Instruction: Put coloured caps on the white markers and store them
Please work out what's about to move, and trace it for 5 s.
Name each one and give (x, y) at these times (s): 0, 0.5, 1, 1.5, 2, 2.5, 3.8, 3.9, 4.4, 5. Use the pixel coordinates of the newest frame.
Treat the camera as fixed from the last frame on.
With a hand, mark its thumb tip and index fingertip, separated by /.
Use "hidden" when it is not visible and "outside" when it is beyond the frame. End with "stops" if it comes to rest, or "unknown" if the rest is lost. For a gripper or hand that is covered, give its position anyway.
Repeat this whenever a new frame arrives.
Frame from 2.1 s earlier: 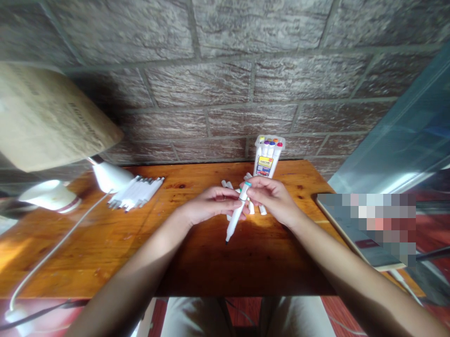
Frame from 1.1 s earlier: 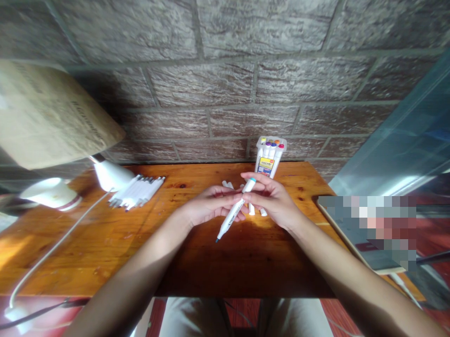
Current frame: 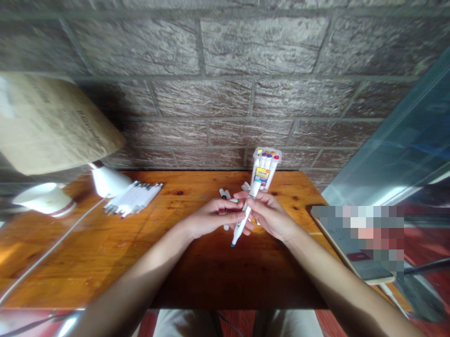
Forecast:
white marker with teal tips: (243, 219) (247, 216) (251, 208) (264, 203) (270, 209) (257, 203) (212, 178) (209, 178) (206, 175) (214, 177)
teal-topped marker cap: (255, 188) (256, 186) (264, 177) (281, 181) (287, 188) (271, 179) (199, 160) (194, 161) (186, 160) (196, 164)
teal-topped marker cap: hidden hidden hidden (227, 224) (227, 224) (227, 224) (246, 200) (248, 197) (238, 195) (232, 191)
left hand: (248, 217)/(255, 218) (250, 216)/(257, 216) (249, 208)/(255, 213) (226, 179)/(229, 191) (228, 181)/(230, 193) (245, 203)/(247, 206) (215, 176)/(212, 176) (213, 175)/(209, 176) (212, 175)/(206, 176) (223, 184)/(221, 175)
right hand: (246, 200)/(237, 196) (270, 178)/(239, 183) (256, 191)/(251, 168) (294, 166)/(270, 185) (289, 174)/(279, 188) (267, 173)/(260, 181) (241, 202)/(243, 199) (246, 196)/(247, 195) (242, 194)/(237, 192) (238, 197)/(233, 195)

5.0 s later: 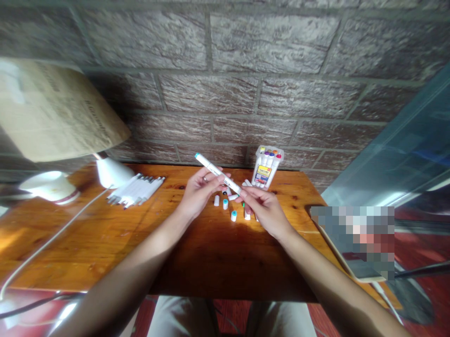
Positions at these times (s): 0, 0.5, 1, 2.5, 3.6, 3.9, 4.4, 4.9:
white marker with teal tips: (217, 172) (223, 178) (224, 179) (248, 187) (265, 195) (264, 199) stops
teal-topped marker cap: (200, 158) (208, 161) (208, 163) (271, 178) (284, 182) (283, 185) stops
teal-topped marker cap: (234, 186) (236, 194) (238, 194) (225, 197) hidden hidden hidden hidden
left hand: (225, 179)/(224, 171) (229, 181)/(230, 179) (231, 182)/(230, 182) (243, 197)/(247, 191) (256, 214)/(246, 226) (256, 218)/(248, 229) (257, 220)/(248, 228) (255, 216)/(239, 226)
right hand: (240, 193)/(234, 191) (238, 197)/(235, 208) (238, 197)/(235, 205) (252, 191)/(248, 178) (300, 169)/(258, 169) (291, 171)/(254, 177) (292, 174)/(262, 186) (291, 171)/(266, 184)

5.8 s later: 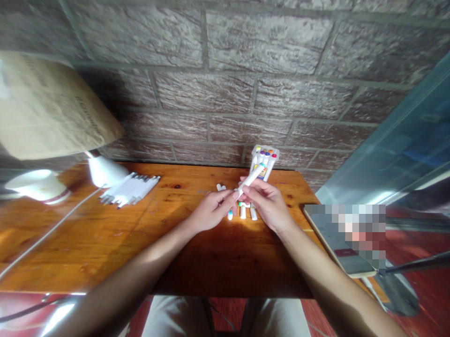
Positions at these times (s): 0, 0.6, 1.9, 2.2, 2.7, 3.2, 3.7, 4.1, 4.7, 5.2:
white marker with teal tips: (244, 186) (245, 194) (224, 187) (226, 191) (225, 196) (230, 192) (231, 191) stops
teal-topped marker cap: (258, 170) (259, 174) (209, 168) (218, 168) (220, 169) (230, 164) (232, 164) stops
teal-topped marker cap: hidden (229, 215) (239, 209) (236, 218) (230, 224) (229, 220) stops
left hand: (239, 195)/(236, 214) (240, 196)/(240, 216) (214, 171)/(221, 171) (221, 177)/(227, 167) (223, 176)/(231, 170) (229, 185)/(238, 177) (230, 187)/(237, 176) (231, 191)/(237, 177) (232, 197)/(238, 176) (233, 195)/(239, 181)
right hand: (244, 190)/(241, 180) (242, 190)/(242, 190) (229, 210)/(229, 198) (224, 215)/(223, 202) (228, 214)/(219, 204) (229, 209)/(223, 204) (229, 209)/(224, 202) (229, 208)/(223, 204) (230, 208)/(223, 202) (233, 203)/(230, 200)

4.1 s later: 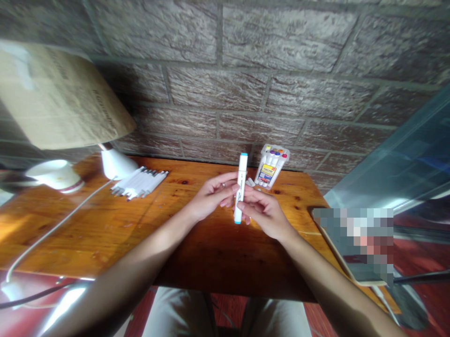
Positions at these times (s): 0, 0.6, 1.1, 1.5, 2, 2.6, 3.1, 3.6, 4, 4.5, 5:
white marker with teal tips: (240, 189) (241, 187) (242, 187) (247, 199) (318, 126) (310, 125) (294, 141) (276, 162) hidden hidden hidden
teal-topped marker cap: (243, 161) (244, 161) (245, 161) (262, 177) (352, 111) (330, 107) (308, 122) (282, 147) stops
teal-topped marker cap: (238, 217) (239, 216) (239, 215) (232, 222) (289, 141) (293, 141) hidden hidden hidden hidden hidden
left hand: (241, 189)/(247, 175) (241, 195)/(247, 174) (243, 194)/(249, 180) (250, 200)/(255, 201) (249, 201)/(251, 201) (246, 200)/(247, 198) (245, 199)/(246, 197) (244, 197)/(245, 195) (242, 194)/(244, 192) (212, 170)/(211, 173) (172, 177)/(168, 174)
right hand: (238, 206)/(232, 201) (239, 206)/(232, 200) (243, 201)/(239, 198) (259, 186)/(253, 184) (342, 112)/(349, 111) (320, 112)/(328, 105) (304, 127)/(308, 117) (283, 148)/(282, 147) (281, 150)/(279, 149) (288, 147)/(283, 146) (292, 133)/(290, 133)

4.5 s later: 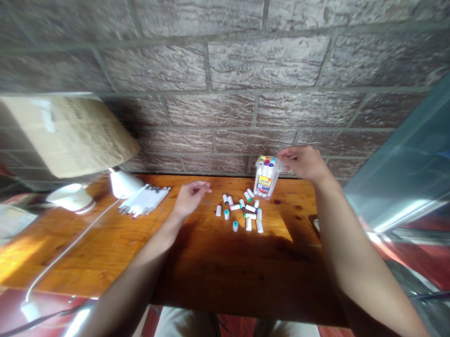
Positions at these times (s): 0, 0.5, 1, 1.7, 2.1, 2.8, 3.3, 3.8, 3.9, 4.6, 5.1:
white marker with dark tips: hidden hidden (188, 192) (218, 203) (222, 206) (220, 195) (214, 190) stops
left hand: (209, 185)/(210, 186) (173, 193)/(169, 190) (195, 191)/(194, 191) (219, 199)/(223, 190) (222, 202)/(226, 196) (219, 191)/(222, 184) (213, 185)/(217, 178) (216, 187)/(220, 180) (216, 186)/(220, 178) (216, 184)/(219, 181) (215, 182)/(217, 179)
right hand: (281, 158)/(277, 156) (279, 147)/(279, 147) (263, 159)/(264, 155) (235, 200)/(241, 215) (238, 199)/(246, 214) (236, 201)/(246, 214) (248, 193)/(248, 201) (237, 205)/(234, 206) (235, 207)/(232, 208) (241, 210)/(241, 210) (228, 221)/(225, 207)

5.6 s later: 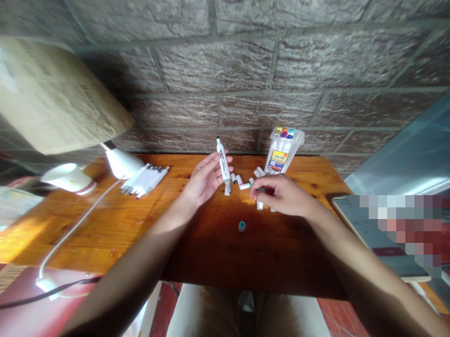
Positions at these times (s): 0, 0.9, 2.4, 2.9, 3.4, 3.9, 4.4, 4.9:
white marker with dark tips: (224, 165) (236, 178) (227, 167) (227, 168) (225, 167) stops
green-topped marker cap: hidden hidden (268, 183) (267, 188) (234, 212) stops
green-topped marker cap: hidden hidden (259, 195) (259, 195) (256, 195) (255, 195) (243, 212) (243, 208)
left hand: (222, 155)/(225, 152) (236, 173)/(238, 165) (228, 166)/(230, 157) (228, 166)/(230, 157) (225, 163)/(228, 156) stops
right hand: (251, 197)/(248, 199) (239, 203)/(242, 208) (265, 192)/(272, 195) (265, 195)/(263, 192) (238, 212)/(234, 207) (259, 196)/(256, 200) (243, 215)/(240, 214) (246, 193)/(237, 189)

